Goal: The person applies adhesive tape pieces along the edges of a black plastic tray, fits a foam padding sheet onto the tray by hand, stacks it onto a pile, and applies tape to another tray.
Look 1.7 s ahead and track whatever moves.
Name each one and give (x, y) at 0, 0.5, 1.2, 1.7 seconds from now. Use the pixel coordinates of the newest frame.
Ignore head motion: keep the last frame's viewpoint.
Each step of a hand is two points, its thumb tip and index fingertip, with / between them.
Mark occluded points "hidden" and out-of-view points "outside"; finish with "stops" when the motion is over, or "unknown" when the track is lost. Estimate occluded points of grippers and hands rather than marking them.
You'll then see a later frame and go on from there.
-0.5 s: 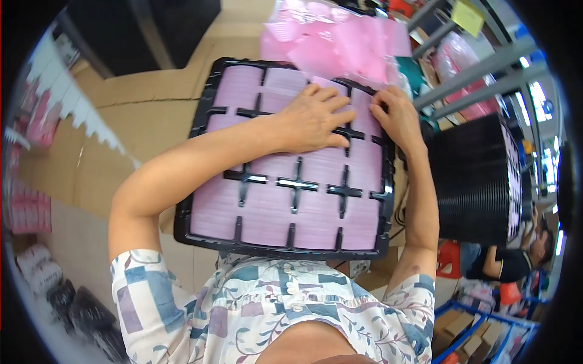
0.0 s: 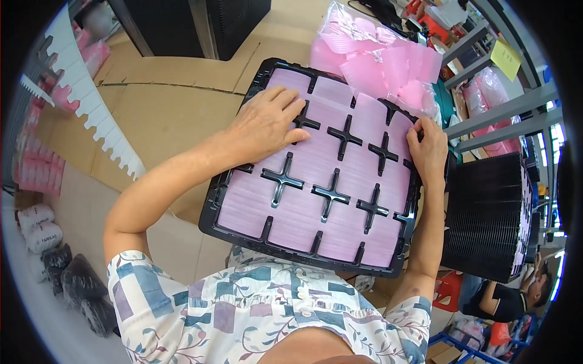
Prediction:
left hand: (305, 134)/(301, 104) (315, 145)/(325, 104) (320, 133)/(322, 93) (297, 131)/(291, 83)
right hand: (414, 129)/(419, 130) (416, 130)/(421, 122) (411, 142)/(411, 133) (422, 153)/(414, 133)

